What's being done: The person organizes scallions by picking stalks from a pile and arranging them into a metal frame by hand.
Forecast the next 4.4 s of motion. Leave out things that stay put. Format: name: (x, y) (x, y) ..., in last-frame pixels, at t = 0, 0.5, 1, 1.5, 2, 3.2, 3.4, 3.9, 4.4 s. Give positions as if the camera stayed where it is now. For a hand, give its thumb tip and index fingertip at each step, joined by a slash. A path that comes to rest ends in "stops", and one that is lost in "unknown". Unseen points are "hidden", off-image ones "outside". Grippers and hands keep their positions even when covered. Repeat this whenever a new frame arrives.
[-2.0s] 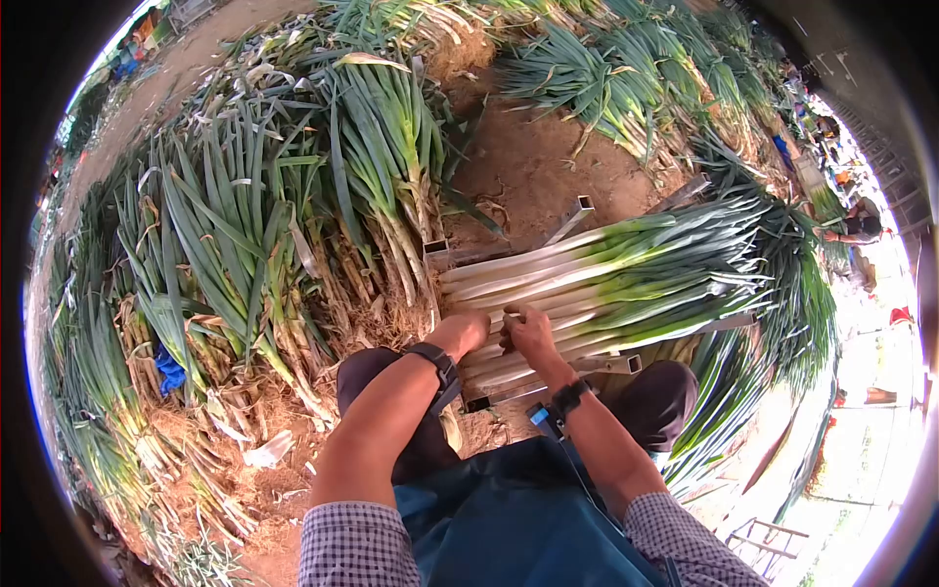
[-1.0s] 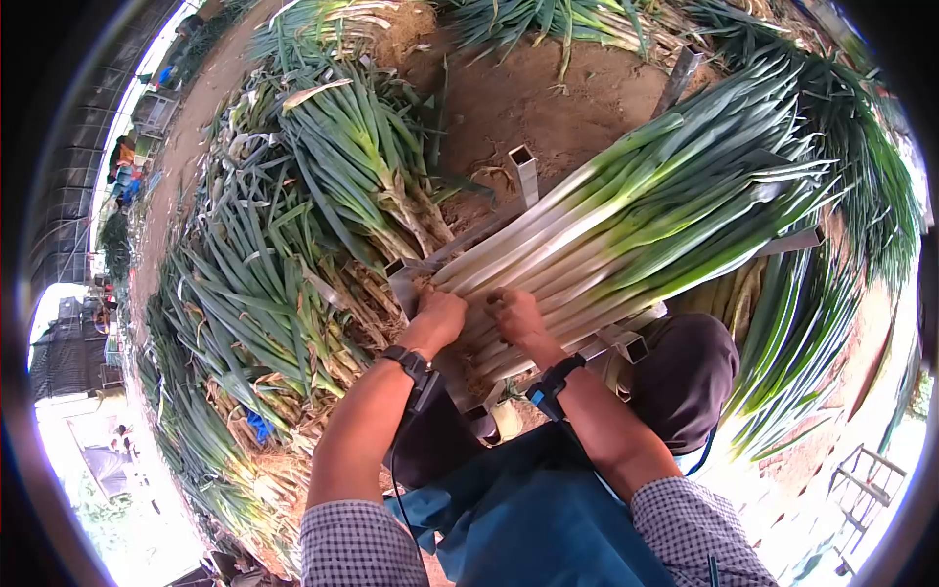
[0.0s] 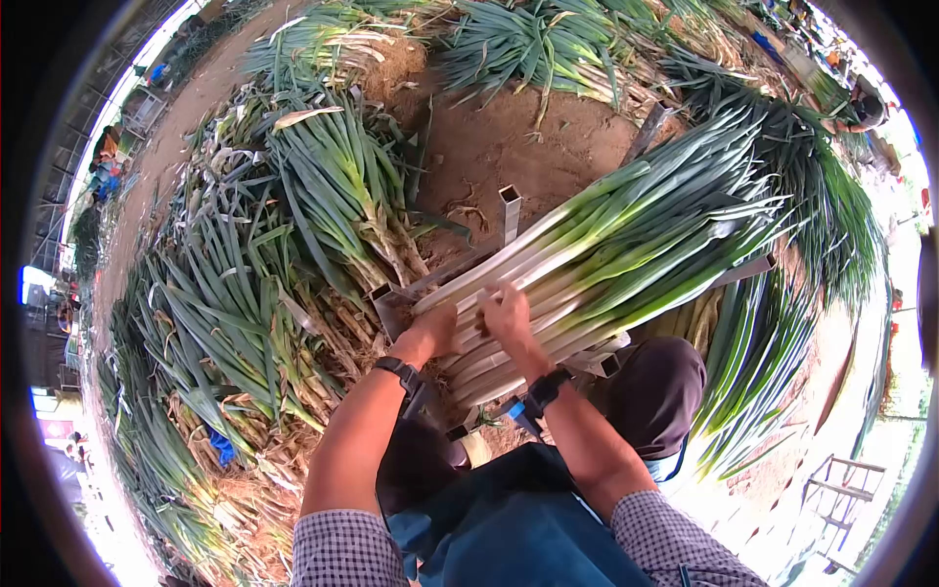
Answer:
right hand: (481, 294)/(487, 286) (486, 278)/(488, 283) (620, 249)/(620, 247) (592, 262)/(580, 248) (575, 270)/(577, 250) (553, 274)/(569, 259) (561, 279)/(573, 267) (565, 272)/(571, 256) (569, 254)/(570, 238)

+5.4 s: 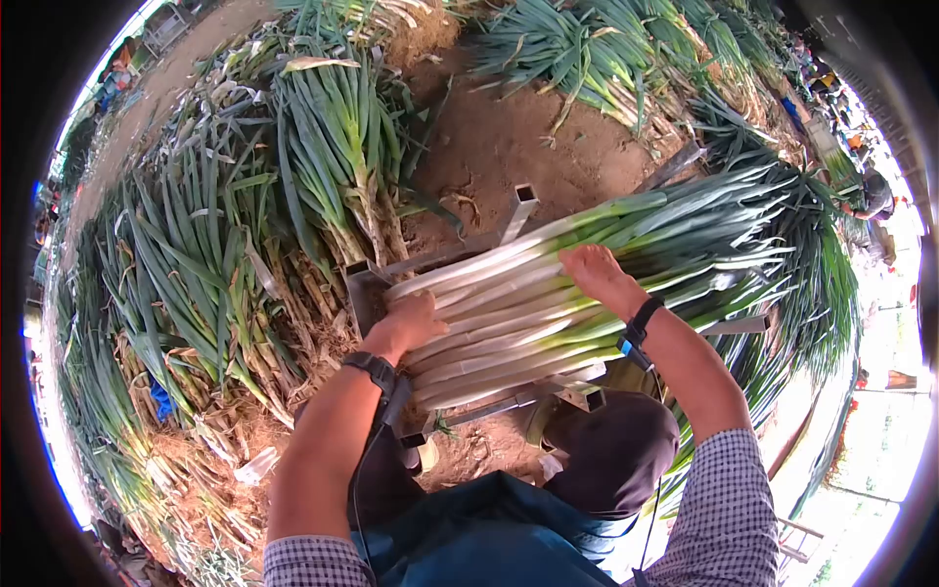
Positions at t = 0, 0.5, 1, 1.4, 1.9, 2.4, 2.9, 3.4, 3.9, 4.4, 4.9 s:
left hand: (448, 333)/(421, 296) (449, 327)/(425, 304) (450, 314)/(425, 309) (429, 315)/(443, 311) (450, 312)/(430, 301) (443, 334)/(443, 323) (445, 338)/(449, 333) (457, 338)/(445, 330) (445, 336)/(445, 337) (446, 334)/(447, 335) (439, 341)/(448, 337)
right hand: (570, 268)/(570, 263) (545, 274)/(555, 266) (548, 310)/(562, 282) (542, 310)/(562, 273) (538, 302)/(558, 281) (543, 299)/(558, 278) (542, 298)/(558, 278) (546, 300)/(561, 287) (546, 297)/(551, 280) (548, 304)/(555, 281) (554, 306)/(552, 286)

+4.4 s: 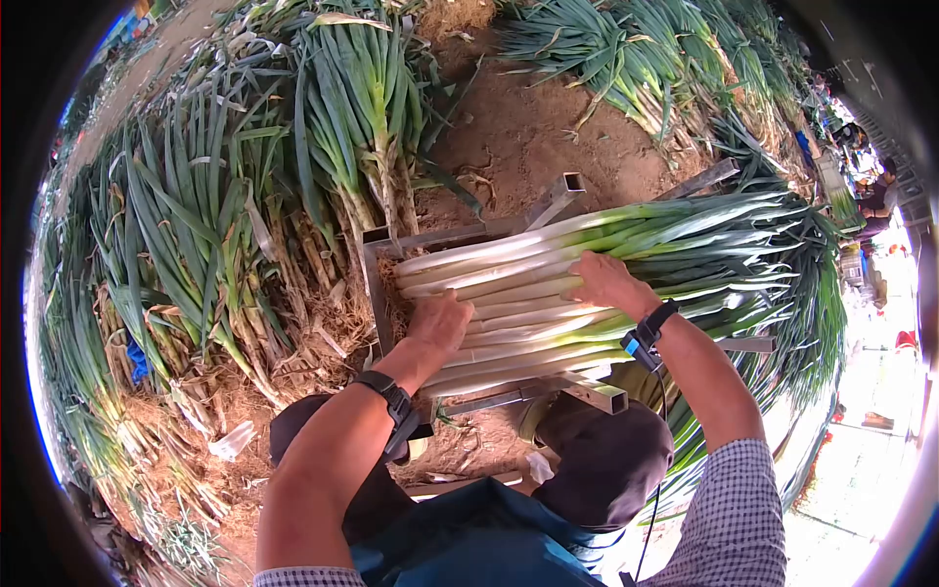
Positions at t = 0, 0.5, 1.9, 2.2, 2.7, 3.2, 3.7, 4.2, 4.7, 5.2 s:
left hand: (459, 317)/(459, 318) (452, 324)/(461, 321) (467, 316)/(463, 296) (466, 316)/(461, 297) (462, 312)/(462, 301) (460, 314)/(463, 302) (464, 318)/(449, 287) (462, 318)/(439, 276) (464, 317)/(440, 275) (431, 339)/(422, 325)
right hand: (568, 297)/(575, 275) (573, 300)/(571, 280) (576, 289)/(580, 278) (586, 287)/(581, 273) (580, 259)/(580, 252) (579, 272)/(581, 267) (578, 265)/(579, 259) (609, 260)/(612, 254) (612, 294)/(621, 268) (610, 303)/(620, 268)

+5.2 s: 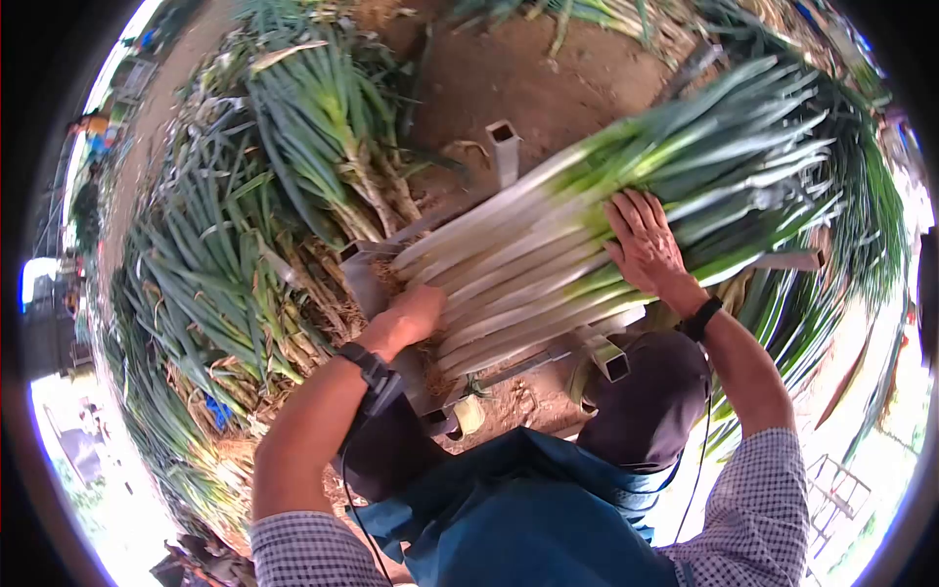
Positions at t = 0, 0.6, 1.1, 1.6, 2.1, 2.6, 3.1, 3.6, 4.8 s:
bunch of peeled scallions: (594, 220) (604, 201) (624, 212) stops
peeled scallion: hidden hidden hidden hidden (720, 409) (751, 493) (764, 527) (720, 489) (674, 255)
left hand: (441, 324)/(431, 312) (463, 345)/(444, 311) (462, 352)/(445, 330) (421, 316)/(411, 290) (477, 466)/(464, 436) (555, 534)/(553, 509) outside outside (367, 368)/(373, 353)
right hand: (612, 243)/(610, 202) (651, 245)/(665, 203) (721, 331)/(735, 309) (680, 525)/(675, 525) (667, 472)/(671, 470) (725, 530)/(712, 524) (717, 532)/(696, 530) (731, 415)/(708, 418) (787, 193)/(772, 175)

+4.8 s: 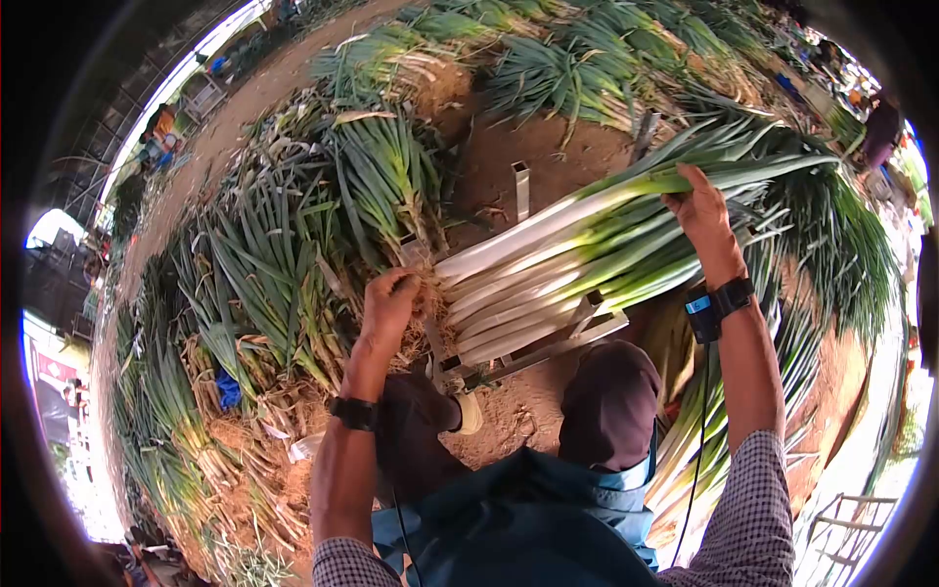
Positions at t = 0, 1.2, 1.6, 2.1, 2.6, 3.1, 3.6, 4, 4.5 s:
few peeled scallions: (739, 480) (739, 480) (722, 496) (717, 508) (717, 494) (739, 492) (721, 507) (735, 513) (735, 513)
peeled scallion: hidden hidden hidden hidden hidden (716, 471) (716, 471) (711, 452) (734, 440)
left hand: (419, 275)/(423, 275) (502, 297)/(489, 264) (561, 355)/(551, 321) (559, 386)/(554, 358) (520, 392)/(515, 367) (549, 402)/(546, 381) (537, 413)/(532, 394) (516, 413)/(509, 393) (519, 410)/(512, 392)
right hand: (685, 167)/(677, 164) (666, 565)/(661, 567) (638, 540)/(642, 545) (660, 561)/(660, 562) (645, 533)/(645, 535) (716, 517)/(710, 520) (674, 531)/(673, 533) (679, 472)/(682, 474) (710, 490)/(709, 487)

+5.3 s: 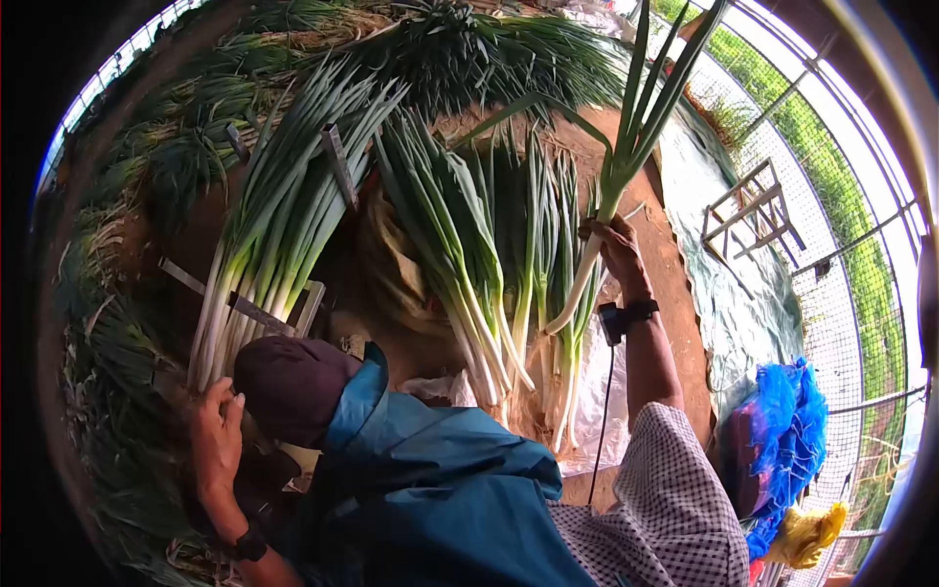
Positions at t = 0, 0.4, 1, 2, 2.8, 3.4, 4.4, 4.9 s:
bunch of peeled scallions: (271, 242) (271, 242) (271, 242) (271, 242) (271, 242) (254, 267) stops
peeled scallion: (610, 191) (606, 125) (392, 218) (237, 170) (252, 256) (243, 278) stops
left hand: (235, 398)/(224, 381) (260, 384)/(245, 352) (270, 362)/(247, 347) (178, 385)/(168, 367) (220, 389)/(217, 386) (259, 361)/(243, 343) (238, 367)/(224, 362) (247, 370)/(233, 363)
right hand: (595, 223)/(592, 215) (586, 143)/(579, 148) (388, 207)/(397, 192) (326, 52)/(325, 63) (310, 215)/(285, 183) (280, 199)/(294, 199) (273, 267)/(257, 260) (270, 260)/(269, 249)

